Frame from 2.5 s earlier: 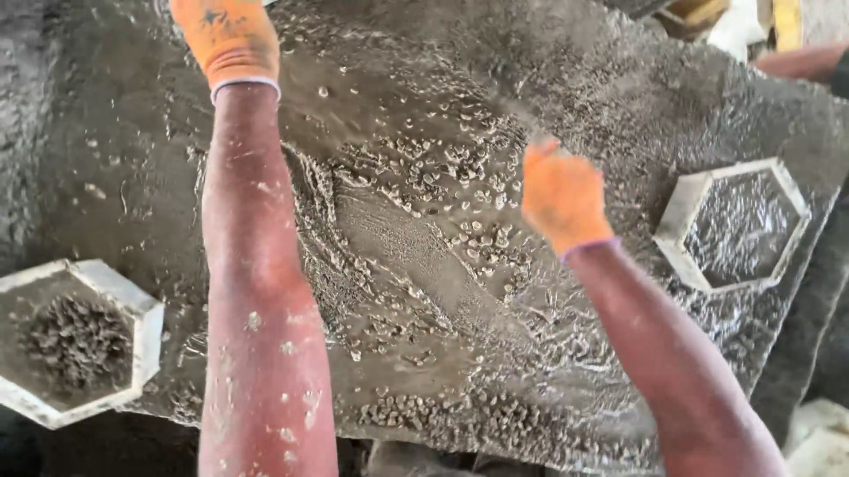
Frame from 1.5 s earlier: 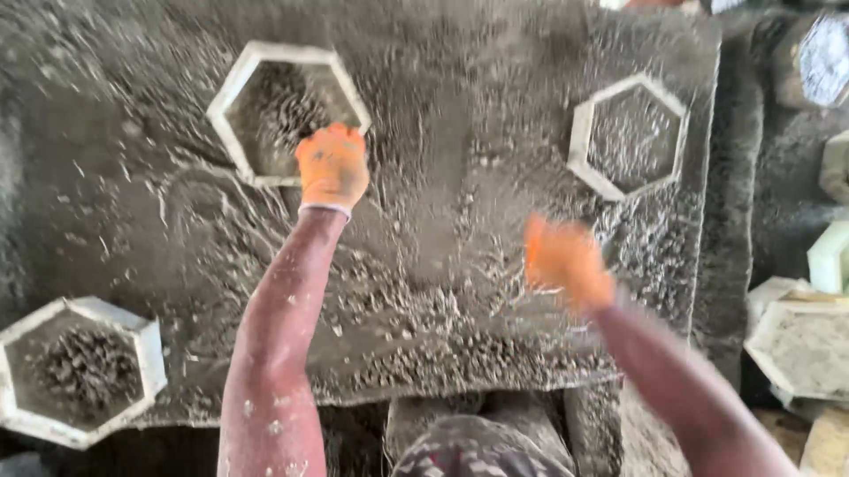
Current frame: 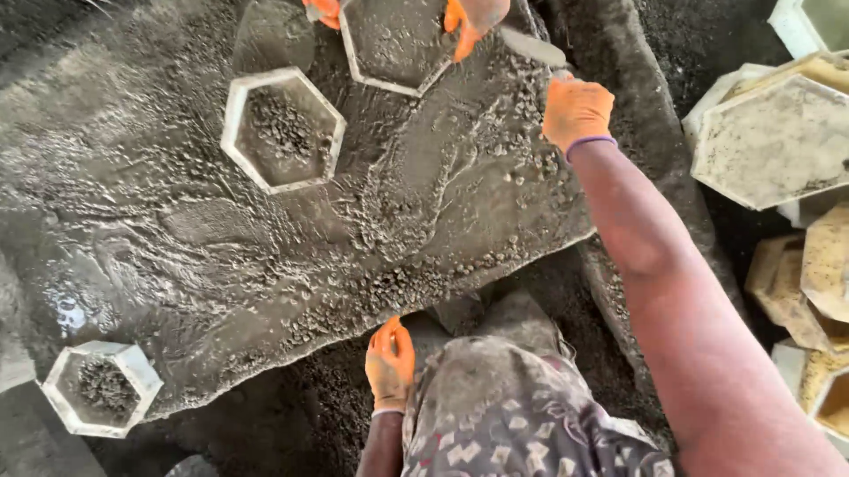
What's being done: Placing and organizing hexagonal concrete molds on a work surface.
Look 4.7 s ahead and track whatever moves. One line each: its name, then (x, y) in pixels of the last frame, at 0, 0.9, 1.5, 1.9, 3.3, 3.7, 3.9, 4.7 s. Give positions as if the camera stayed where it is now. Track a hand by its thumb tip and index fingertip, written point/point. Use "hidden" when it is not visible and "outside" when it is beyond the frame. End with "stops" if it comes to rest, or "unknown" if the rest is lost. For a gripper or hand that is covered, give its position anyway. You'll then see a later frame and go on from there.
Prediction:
metal trowel: (539, 52) (432, 233) (415, 265) (311, 265) (369, 225) (346, 306) (290, 307) (359, 71)
left hand: (405, 330)/(401, 323) (384, 323)/(371, 312) (294, 266)/(279, 254) (294, 266)/(285, 254) (268, 335)/(249, 333) (287, 308)/(268, 300) (277, 307)/(264, 299) (293, 329)/(286, 318)
right hand: (560, 114)/(561, 101) (441, 291)/(452, 276) (439, 304)/(441, 301) (325, 305)/(334, 306) (388, 259)/(406, 268) (362, 334)/(372, 330) (306, 343)/(321, 343) (374, 131)/(383, 135)

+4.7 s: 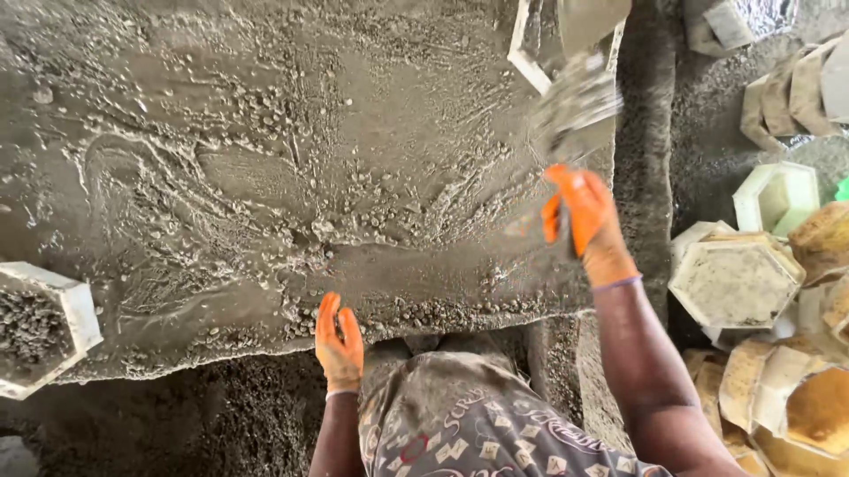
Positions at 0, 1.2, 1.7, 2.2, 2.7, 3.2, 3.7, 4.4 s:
metal trowel: (573, 119) (417, 226) (346, 228) (599, 66) (580, 54) (558, 51) (514, 228) (593, 239)
white hexagonal mold with concrete: (37, 327) (37, 327) (37, 327) (37, 327) (37, 327) (37, 327) (9, 343) (428, 197)
left hand: (346, 311)/(336, 298) (309, 228)/(289, 214) (338, 231)/(330, 214) (354, 305)/(347, 289) (341, 345)/(332, 333) (267, 360)/(270, 340) (83, 347)/(97, 354) (461, 240)/(468, 249)
right hand: (569, 172)/(549, 173) (432, 261)/(430, 258) (373, 256)/(366, 266) (577, 110)/(572, 122) (579, 81)/(574, 91) (584, 71)/(577, 79) (537, 248)/(528, 257) (591, 284)/(580, 286)

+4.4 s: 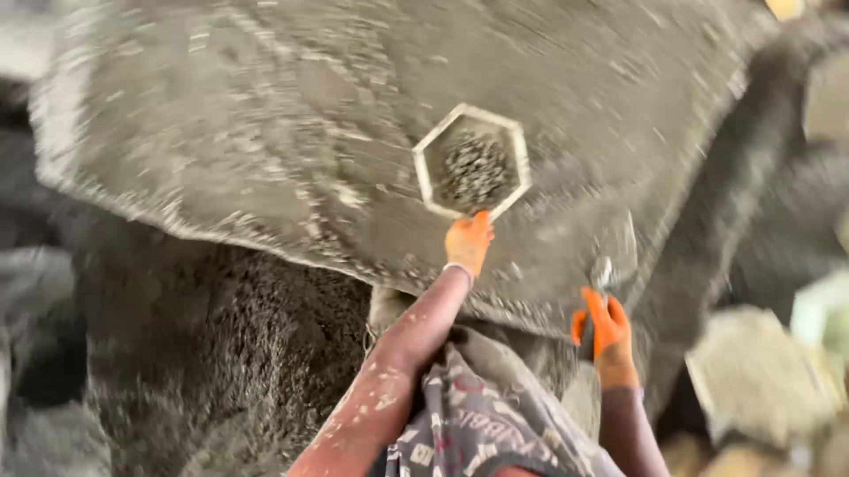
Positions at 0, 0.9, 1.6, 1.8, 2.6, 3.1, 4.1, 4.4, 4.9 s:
metal trowel: (613, 257) (593, 202) (490, 163) (411, 45) outside (296, 14) (347, 199) (400, 201) (372, 207)
white hexagonal mold with concrete: (471, 162) (620, 129) stops
left hand: (485, 214)/(489, 226) (452, 288)/(452, 285) (364, 266)/(339, 254) (289, 217)/(261, 212) (218, 182)/(200, 174) (215, 191)/(201, 184) (248, 191)/(231, 183) (282, 191)/(271, 176) (316, 192)/(312, 176)
right hand: (593, 300)/(582, 300) (582, 261)/(595, 244) (503, 221)/(512, 203) (434, 99)/(442, 84) outside (303, 45)/(314, 37) (373, 239)/(382, 234) (403, 234)/(408, 236) (380, 235)/(379, 241)

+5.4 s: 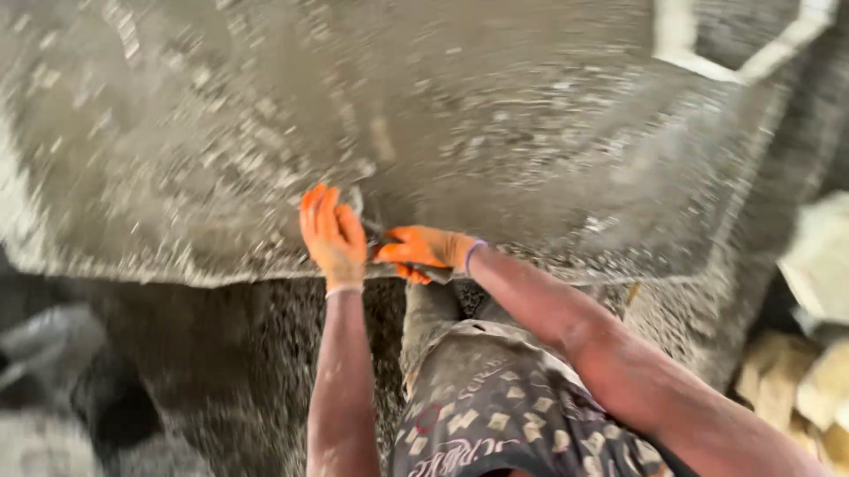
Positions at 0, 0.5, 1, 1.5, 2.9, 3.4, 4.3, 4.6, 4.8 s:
metal trowel: (361, 215) (615, 146) outside (610, 199) (810, 90) outside (848, 119) (656, 193) (709, 209)
left hand: (342, 206)/(333, 189) (487, 223)/(478, 186) (469, 264)/(458, 245) (390, 273)/(362, 267) (472, 267)/(467, 247) (485, 266)/(476, 248) (516, 271)/(504, 257) (536, 296)/(521, 282) (548, 308)/(535, 289)
right hand: (381, 252)/(385, 259) (634, 220)/(601, 215) (820, 82)/(840, 81) (619, 245)/(622, 255) (784, 168)/(752, 167) outside (808, 185)/(838, 170) (647, 256)/(664, 229) (694, 272)/(713, 235)

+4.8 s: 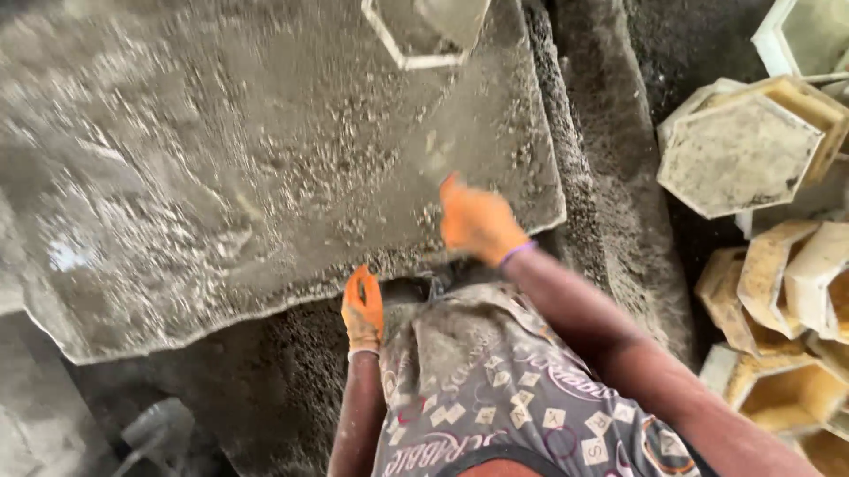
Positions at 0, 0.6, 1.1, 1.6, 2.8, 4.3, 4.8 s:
metal trowel: (435, 159) (442, 181) (335, 281) (340, 276) (290, 266) (288, 299) (334, 64)
left hand: (371, 281)/(364, 270) (346, 331)/(344, 322) (344, 351)/(345, 345) (360, 379)/(365, 377) (360, 370)/(364, 366) (393, 354)/(400, 352) (402, 351)/(404, 351)
right hand: (453, 212)/(457, 178) (441, 240)/(455, 241) (367, 332)/(373, 330) (369, 322)/(366, 306) (325, 313)/(338, 294) (339, 331)/(347, 316) (368, 116)/(376, 103)

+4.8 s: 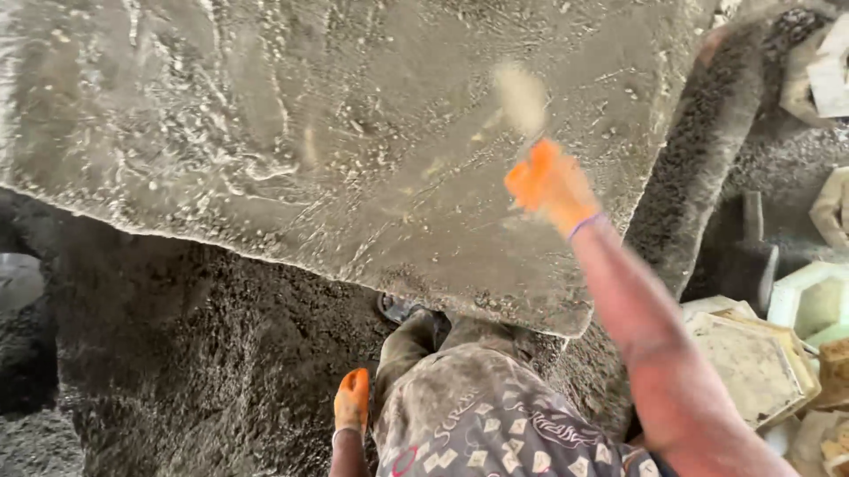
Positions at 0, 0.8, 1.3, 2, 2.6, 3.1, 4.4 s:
metal trowel: (523, 106) (341, 192) (304, 209) (202, 287) (293, 142) (323, 6) (191, 128)
left hand: (362, 371)/(361, 369) (360, 378)/(360, 378) (342, 382)/(343, 379) (296, 349)/(300, 347) (280, 317)/(283, 314) (279, 335)/(280, 331) (214, 228)/(214, 241)
right hand: (520, 168)/(531, 161) (352, 260)/(362, 243) (336, 267)/(334, 243) (230, 346)/(249, 330) (309, 207)/(313, 186) (338, 72)/(352, 54) (206, 178)/(215, 151)

